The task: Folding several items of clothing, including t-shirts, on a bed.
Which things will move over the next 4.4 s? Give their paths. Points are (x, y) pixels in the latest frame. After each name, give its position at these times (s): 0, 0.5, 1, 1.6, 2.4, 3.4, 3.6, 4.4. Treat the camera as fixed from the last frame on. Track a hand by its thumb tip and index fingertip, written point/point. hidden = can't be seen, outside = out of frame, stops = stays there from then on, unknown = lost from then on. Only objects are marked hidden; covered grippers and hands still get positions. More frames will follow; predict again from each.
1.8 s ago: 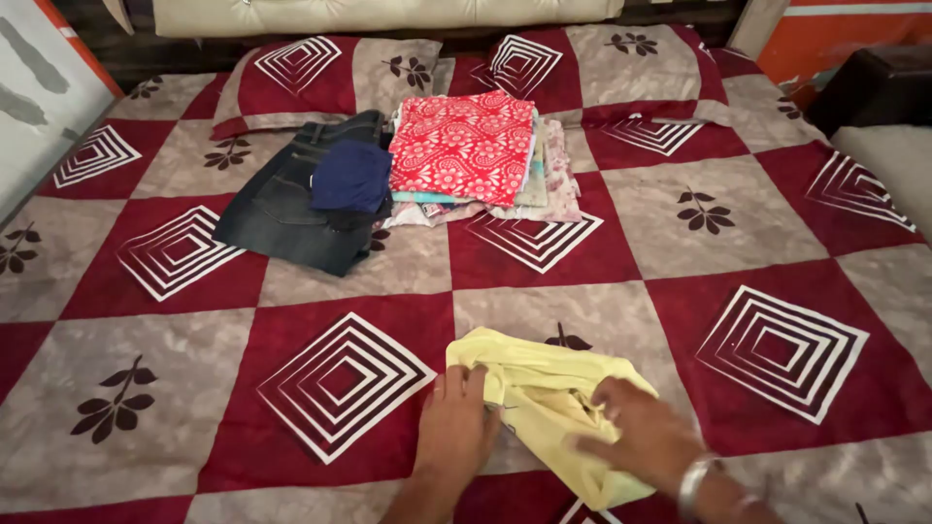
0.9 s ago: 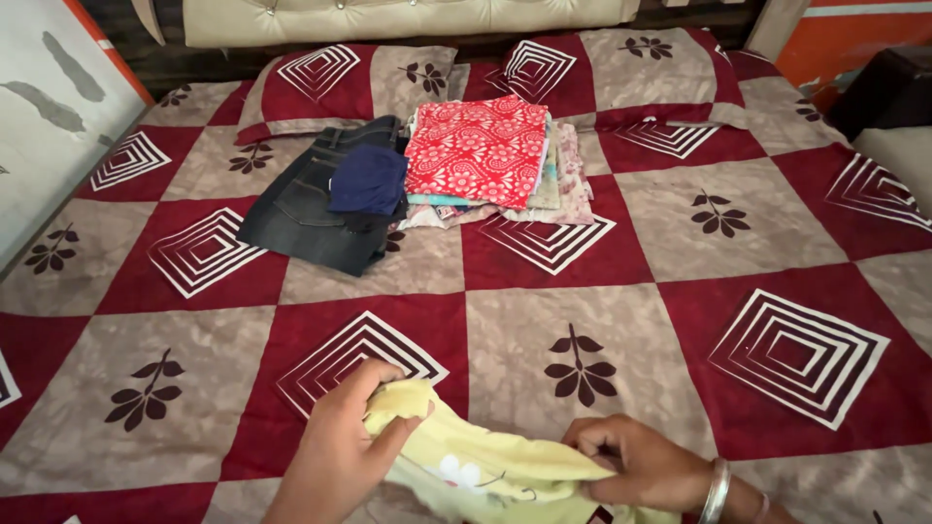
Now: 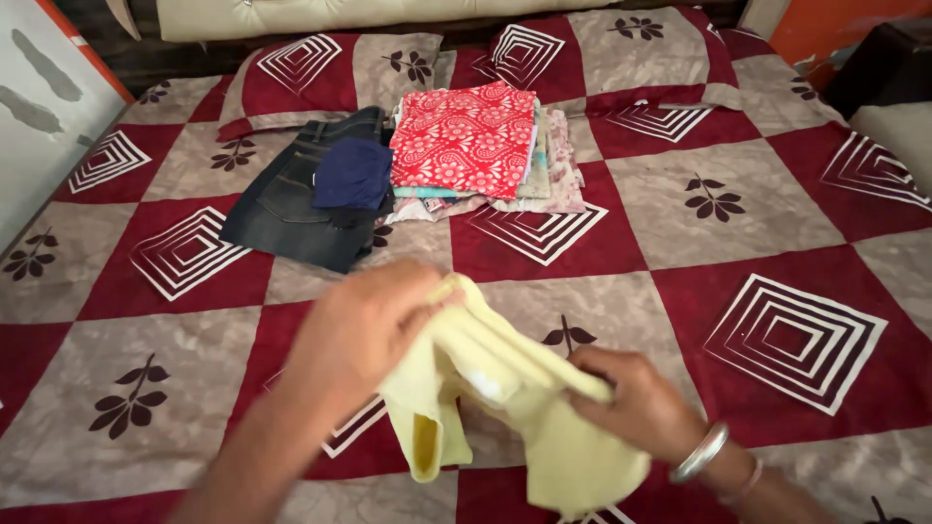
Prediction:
yellow t-shirt with daisy print: (510, 386) (476, 250) (491, 372) (496, 386) (505, 390) stops
left hand: (453, 307)/(440, 293) (374, 201)/(329, 173) (358, 481)/(372, 455) (382, 509)/(385, 497) (399, 480)/(386, 482) (387, 506)/(379, 510) (387, 476)/(364, 486) outside/(401, 401)
right hand: (563, 396)/(561, 375) (667, 228)/(681, 218) (626, 420)/(626, 403) (647, 456)/(646, 442) (622, 439)/(642, 425) (634, 446)/(657, 434) (644, 455)/(668, 437) (547, 396)/(565, 345)

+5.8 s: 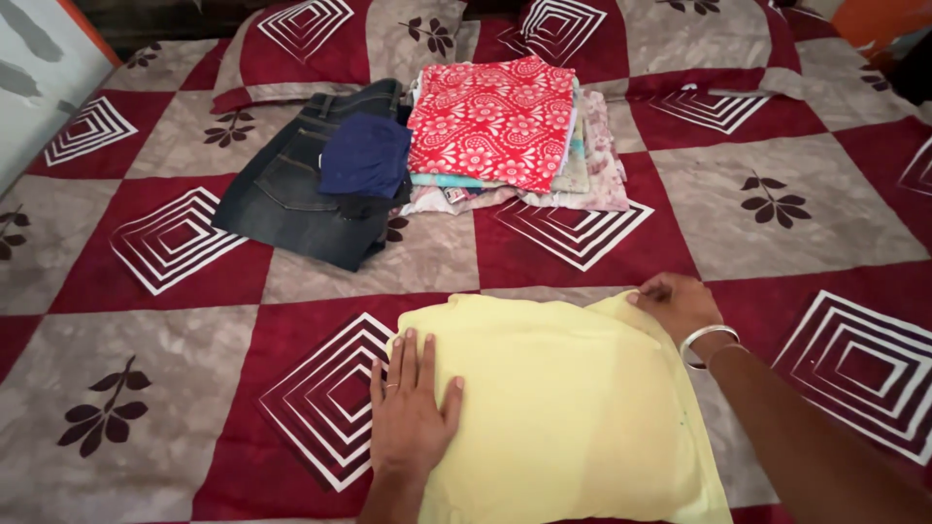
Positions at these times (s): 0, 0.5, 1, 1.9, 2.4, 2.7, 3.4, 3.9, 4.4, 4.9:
right hand: (630, 299)/(643, 295) (645, 286)/(659, 284) (489, 372)/(507, 319) (678, 459)/(694, 461) (699, 489)/(730, 486) (702, 504)/(729, 507) outside/(760, 510) (513, 448)/(535, 384) (591, 365)/(634, 314) (609, 337)/(633, 287)

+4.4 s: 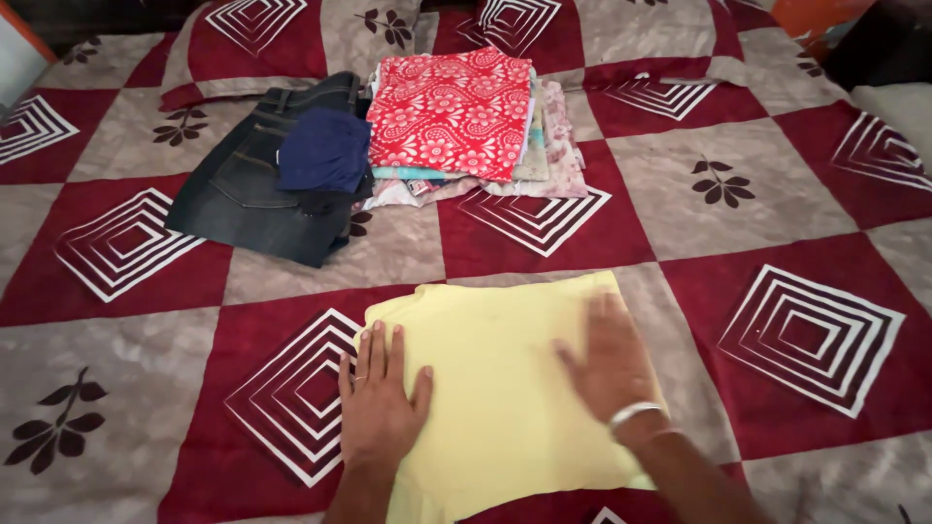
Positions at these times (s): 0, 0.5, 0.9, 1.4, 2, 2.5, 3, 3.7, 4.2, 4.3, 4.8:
left hand: (427, 371)/(394, 327) (426, 372)/(393, 328) (426, 371)/(392, 324) (393, 277)/(369, 289) (430, 334)/(428, 324) (433, 325)/(433, 312) (421, 278)/(418, 264) (417, 339)/(386, 300) (391, 272)/(362, 269) (389, 261)/(369, 260) (446, 339)/(410, 299)
right hand: (556, 348)/(594, 297) (572, 321)/(593, 272) (541, 380)/(555, 323) stops

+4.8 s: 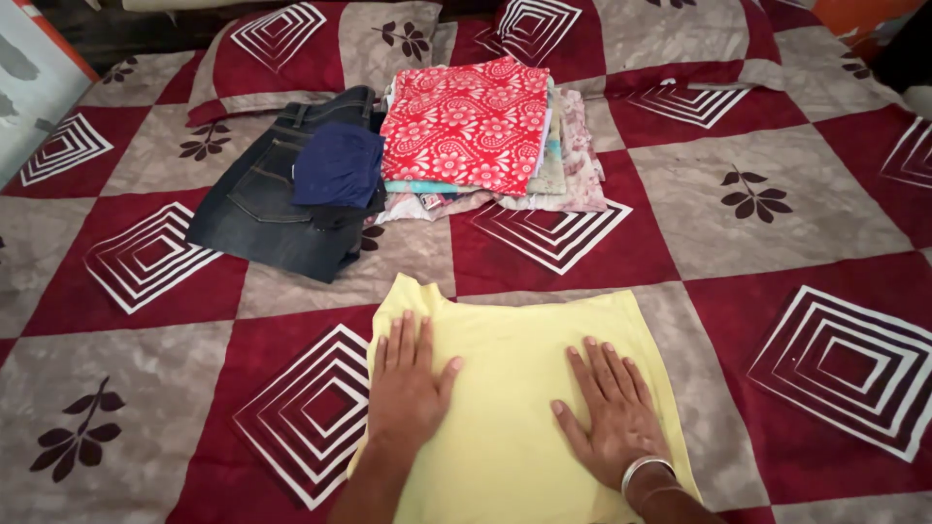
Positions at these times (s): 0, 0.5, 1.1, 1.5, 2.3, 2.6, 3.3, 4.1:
left hand: (458, 358)/(422, 314) (434, 360)/(391, 320) (385, 436)/(359, 399) (385, 434)/(357, 397) (380, 439)/(353, 402) (410, 442)/(371, 402) (462, 507)/(429, 446) outside
right hand: (559, 401)/(576, 343) (560, 401)/(576, 343) (528, 388)/(550, 334) (562, 345)/(585, 294) (609, 421)/(635, 364) (597, 448)/(628, 389) (587, 462)/(606, 402) (657, 500)/(633, 470)

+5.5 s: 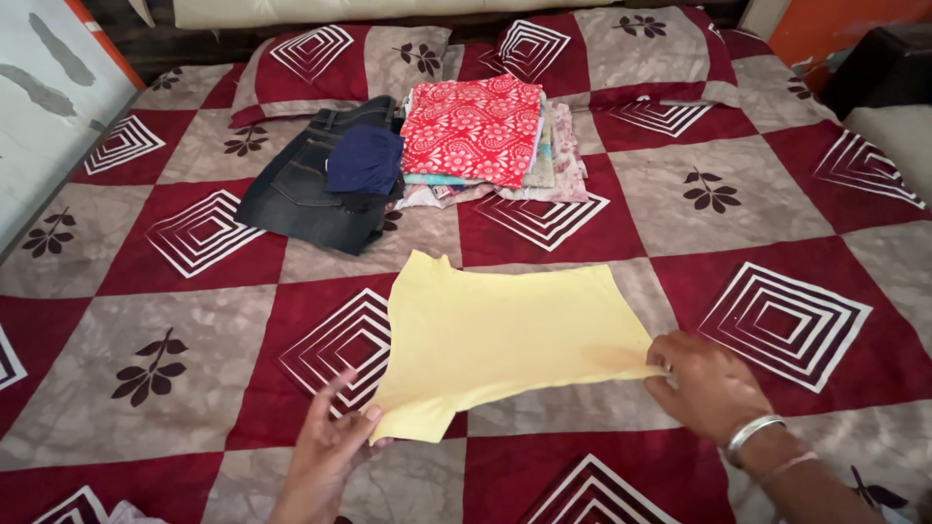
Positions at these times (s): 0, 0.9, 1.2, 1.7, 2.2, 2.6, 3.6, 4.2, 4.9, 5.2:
yellow t-shirt with daisy print: (502, 338) (510, 388) (505, 363) (512, 359) stops
left hand: (375, 412)/(365, 390) (365, 276)/(373, 260) (414, 264)/(406, 253) (425, 284)/(396, 267) (413, 455)/(383, 450) (400, 453)/(383, 473) (401, 421)/(386, 423) (398, 414)/(412, 376) (497, 394)/(496, 358) (474, 370)/(447, 327)
right hand: (652, 387)/(660, 374) (645, 300)/(638, 294) (613, 267)/(613, 266) (613, 273)/(633, 279) (621, 419)/(633, 415) (635, 422)/(641, 423) (626, 398)/(665, 400) (446, 411)/(465, 346) (519, 372)/(536, 324) (524, 375)/(537, 327)

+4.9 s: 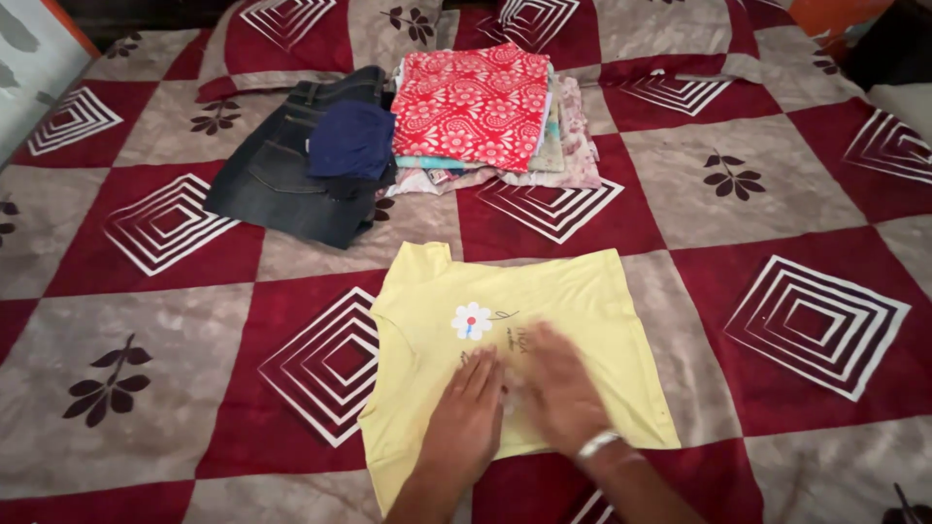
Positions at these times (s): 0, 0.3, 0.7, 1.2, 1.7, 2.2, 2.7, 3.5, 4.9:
left hand: (498, 404)/(497, 364) (473, 378)/(443, 331) (453, 367)/(425, 328) (453, 365)/(423, 326) (452, 367)/(423, 327) (450, 364)/(421, 324) (449, 364)/(422, 323) (451, 363)/(424, 323) (456, 327)/(414, 292)
right hand: (523, 381)/(541, 327) (527, 382)/(541, 330) (617, 320)/(646, 300) (619, 289)/(639, 287) (511, 378)/(529, 326) (538, 344)/(573, 295) (567, 310)/(589, 269) (561, 297)/(587, 256) (568, 379)/(598, 329)

